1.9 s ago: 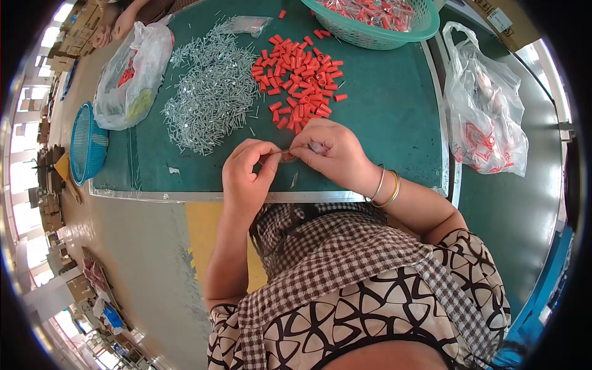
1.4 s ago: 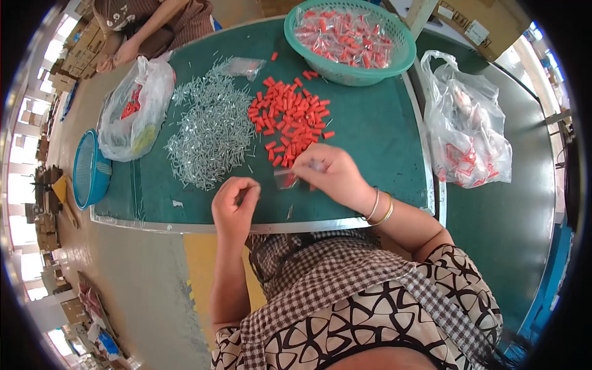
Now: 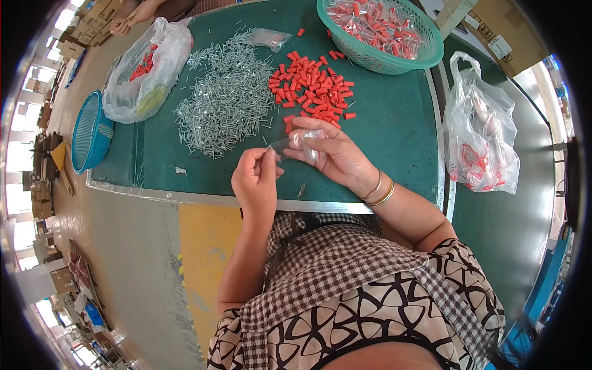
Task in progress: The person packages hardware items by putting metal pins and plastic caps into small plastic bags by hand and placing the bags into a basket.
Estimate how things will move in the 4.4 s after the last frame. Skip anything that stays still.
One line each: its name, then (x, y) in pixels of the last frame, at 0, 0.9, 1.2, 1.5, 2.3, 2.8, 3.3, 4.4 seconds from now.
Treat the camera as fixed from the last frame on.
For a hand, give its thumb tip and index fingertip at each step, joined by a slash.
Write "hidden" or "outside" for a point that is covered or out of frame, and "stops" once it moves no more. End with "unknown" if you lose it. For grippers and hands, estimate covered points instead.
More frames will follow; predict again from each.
small clear zip bag: (281, 145) (285, 156) (290, 168) (290, 170) (286, 164) (286, 154) (292, 153) (291, 172)
bundle of empty clear bags: (309, 145) (317, 156) (316, 154) (312, 159) (314, 155) (313, 159) (313, 160) (308, 171)
left hand: (269, 151)/(271, 153) (285, 153)/(282, 148) (279, 158)/(281, 152) (280, 158)/(283, 155) (274, 155)/(276, 153) (284, 160)/(280, 153) (285, 162)/(285, 157) (280, 168)/(278, 170)
right hand: (310, 135)/(295, 121) (296, 159)/(293, 146) (294, 156)/(290, 154) (292, 164)/(296, 168) (294, 160)/(290, 165) (296, 162)/(293, 156) (297, 165)/(301, 163) (290, 185)/(282, 160)

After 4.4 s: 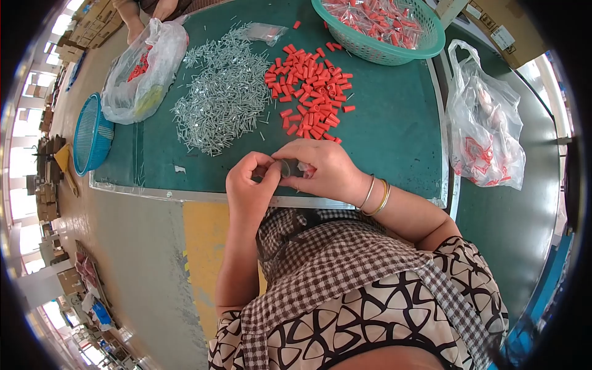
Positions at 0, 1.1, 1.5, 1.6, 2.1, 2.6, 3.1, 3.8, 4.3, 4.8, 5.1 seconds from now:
small clear zip bag: (288, 168) (303, 153) (307, 154) (306, 157) (304, 162) (306, 161) (307, 158) (307, 155) (306, 149) (309, 143) (310, 148)
bundle of empty clear bags: (304, 167) (323, 151) (328, 152) (327, 153) (324, 158) (326, 158) (328, 155) (326, 152) (327, 147) stops
pinch of metal pins: hidden hidden hidden hidden hidden hidden hidden (277, 122) (273, 118) (298, 140) (310, 150)
left hand: (276, 164)/(274, 166) (258, 140)/(262, 134) (262, 126)/(261, 122) (262, 127)/(261, 124) (264, 113)/(261, 113) (263, 110)/(261, 109) (262, 112)/(260, 109) (271, 123)/(272, 119) (268, 121)/(268, 117) (288, 143)/(287, 128) (284, 128)/(282, 115)
right hand: (287, 182)/(278, 157) (299, 164)/(296, 147) (305, 168)/(298, 150) (303, 171)/(297, 153) (303, 177)/(295, 157) (304, 178)/(297, 157) (305, 175)/(299, 154) (303, 170)/(298, 153) (303, 163)/(298, 144) (305, 157)/(302, 134) (306, 161)/(302, 141)

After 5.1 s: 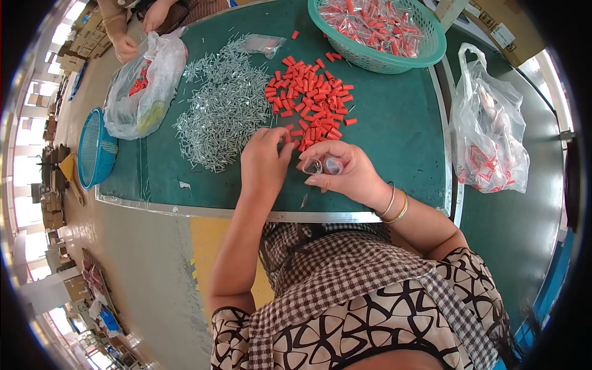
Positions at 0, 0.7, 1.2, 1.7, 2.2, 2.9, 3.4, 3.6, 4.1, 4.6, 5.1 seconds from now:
small clear zip bag: (313, 166) (313, 164) (310, 170) (311, 165) (312, 170) (306, 175) (305, 174) (306, 181) (304, 183) (374, 40) hidden
bundle of empty clear bags: (333, 165) (334, 164) (330, 168) (331, 164) (330, 169) (333, 173) (333, 164) (331, 168) (327, 170) (412, 53) (327, 145)
red plastic cap: (297, 133) (281, 152) (313, 169) (315, 164) hidden hidden hidden hidden hidden hidden hidden
red plastic cap: (289, 128) (289, 128) (289, 128) (293, 150) (314, 170) hidden hidden hidden hidden hidden hidden
left hand: (286, 145)/(284, 132) (282, 156)/(279, 146) (277, 142)/(277, 127) (285, 154)/(288, 143) (300, 179)/(306, 170) (294, 172)/(296, 167) (294, 172)/(290, 170) (298, 176)/(293, 171) (293, 176)/(290, 174) (279, 164)/(280, 162) (297, 170)/(294, 165)
right hand: (309, 180)/(303, 159) (309, 180)/(305, 158) (307, 186)/(301, 163) (307, 180)/(303, 157) (306, 186)/(301, 165) (312, 173)/(310, 170) (312, 171)/(311, 169) (310, 175)/(309, 172) (307, 177)/(309, 175) (387, 45)/(383, 40) (322, 134)/(302, 115)

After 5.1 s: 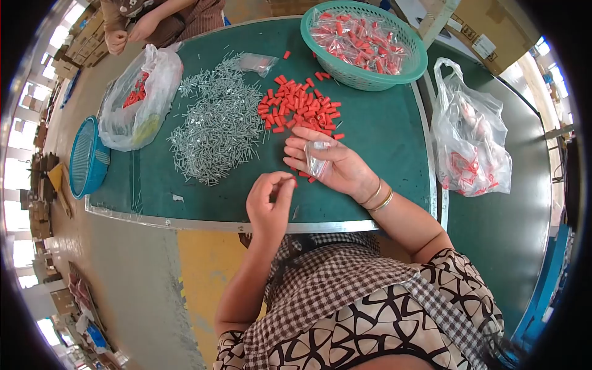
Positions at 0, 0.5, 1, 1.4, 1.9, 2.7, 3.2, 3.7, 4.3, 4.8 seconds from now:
small clear zip bag: hidden (305, 166) (282, 155) (286, 155) (306, 161) (324, 205) (317, 199) (320, 201) (298, 202) (281, 177)
bundle of empty clear bags: (317, 157) (317, 163) (338, 136) (322, 169) hidden hidden hidden (327, 161) (325, 163) (318, 173)
left hand: (289, 181)/(286, 177) (298, 164)/(300, 162) (269, 160)/(269, 159) (297, 168)/(294, 164) (303, 165)/(301, 143) (318, 219)/(312, 204) (314, 208)/(312, 204) (327, 211)/(317, 205) (292, 195)/(292, 195) (280, 182)/(281, 176)
right hand: (313, 147)/(294, 130) (311, 160)/(294, 138) (331, 133)/(319, 119) (300, 173)/(294, 170) (317, 152)/(306, 160) (310, 149)/(301, 155) (307, 158)/(300, 162) (308, 159)/(302, 165) (302, 165)/(298, 161) (296, 177)/(294, 177)

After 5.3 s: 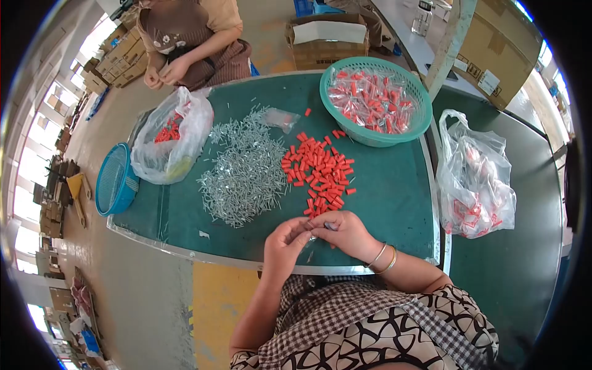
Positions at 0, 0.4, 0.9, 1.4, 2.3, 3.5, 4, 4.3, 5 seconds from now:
small clear zip bag: (312, 235) (314, 237) (311, 231) (312, 237) (309, 234) (314, 227) (312, 228) (317, 217) (308, 236)
left hand: (308, 233)/(306, 218) (311, 233)/(313, 229) (303, 229)/(305, 224) (306, 229)/(308, 225) (307, 231)/(305, 222) (311, 233)/(307, 230) (304, 228)/(303, 227) (308, 226)/(307, 223) (300, 232)/(301, 233)
right hand: (314, 232)/(312, 229) (313, 229)/(325, 235) (312, 228)/(313, 233) (314, 227)/(314, 232) (313, 231)/(308, 232) (318, 238)/(324, 235) (321, 231)/(328, 230) (319, 232)/(325, 231) (311, 245)/(304, 224)

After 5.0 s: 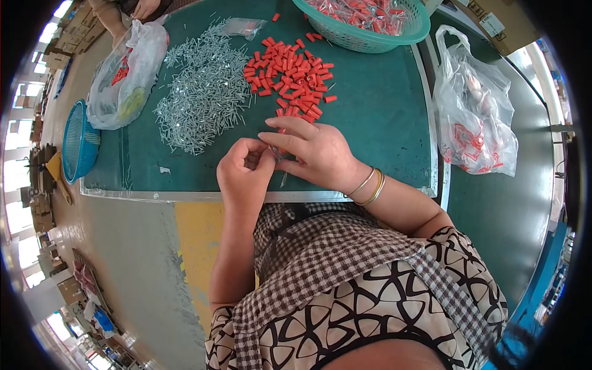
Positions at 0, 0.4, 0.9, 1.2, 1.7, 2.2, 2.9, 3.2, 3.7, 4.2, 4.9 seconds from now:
small clear zip bag: (277, 154) (281, 154) (286, 153) (281, 148) (283, 147) (283, 148) (283, 147) (284, 141) (285, 139) (287, 135) (308, 108)
bundle of empty clear bags: hidden hidden (300, 149) (303, 144) (304, 142) (305, 144) (306, 143) (306, 138) (309, 137) (310, 133) (333, 111)
pinch of metal pins: hidden hidden hidden hidden hidden hidden hidden (267, 136) (287, 139) (290, 136) (311, 110)
left hand: (268, 150)/(269, 150) (268, 149)/(266, 149) (274, 163)/(278, 150) (224, 141)/(224, 131) (224, 128)/(222, 125) (230, 119)/(228, 121) (233, 122)/(231, 120) (261, 140)/(259, 134) (251, 128)/(250, 121) (255, 130)/(252, 124) (280, 150)/(276, 140)
right hand: (282, 166)/(270, 138) (282, 169)/(271, 142) (279, 170)/(274, 148) (276, 164)/(274, 143) (277, 162)/(275, 140) (279, 163)/(276, 142) (281, 164)/(277, 141) (279, 158)/(276, 133) (281, 154)/(277, 131) (282, 152)/(280, 127) (302, 122)/(300, 97)

